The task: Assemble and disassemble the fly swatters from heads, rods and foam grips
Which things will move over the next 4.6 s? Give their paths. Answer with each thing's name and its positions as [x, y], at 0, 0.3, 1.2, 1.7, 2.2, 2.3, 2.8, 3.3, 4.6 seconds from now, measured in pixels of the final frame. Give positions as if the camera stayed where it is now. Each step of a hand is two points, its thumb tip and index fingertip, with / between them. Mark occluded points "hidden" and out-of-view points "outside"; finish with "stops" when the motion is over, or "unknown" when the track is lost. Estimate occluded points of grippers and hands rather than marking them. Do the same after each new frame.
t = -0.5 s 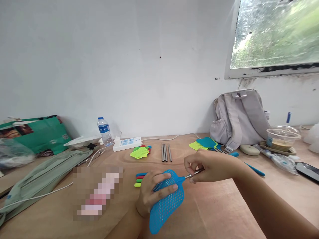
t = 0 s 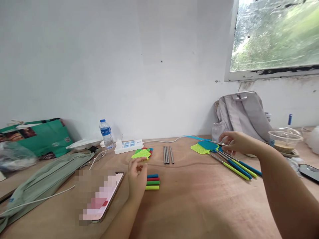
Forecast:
blue fly swatter: [217, 143] [232, 157] stops
silver metal rod: [172, 155] [172, 155] [172, 155] [178, 157] [202, 172] [207, 179] [207, 182] [205, 183] [206, 192]
lime yellow foam grip: [151, 188] [151, 188] [151, 188] [152, 188] [171, 177] [173, 181] [174, 186] [172, 187] [183, 196]
left hand: [145, 163]/[146, 159] [137, 163]/[138, 161] [143, 179]/[146, 182] [153, 193]/[155, 190] [173, 177]/[176, 178] [177, 182]/[180, 179] [180, 187]/[183, 182] [179, 188]/[183, 183] [188, 200]/[191, 197]
right hand: [224, 149]/[220, 145] [235, 153]/[233, 151] [173, 163]/[171, 161] [179, 159]/[179, 159] [188, 169]/[190, 171] [196, 170]/[194, 178] [193, 174]/[192, 179] [192, 178]/[189, 180] [188, 182]/[184, 188]

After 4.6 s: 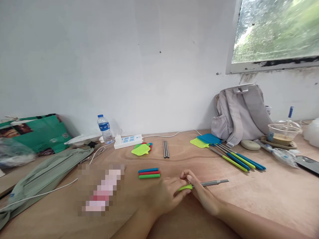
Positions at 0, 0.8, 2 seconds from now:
silver metal rod: [206, 184] [193, 178] [201, 169]
lime yellow foam grip: [183, 189] [175, 183] [189, 179]
left hand: [188, 191]/[191, 189] [181, 184]/[185, 179] [142, 159]/[144, 158]
right hand: [188, 175]/[184, 180] [194, 174]/[199, 182] [192, 166]/[195, 172]

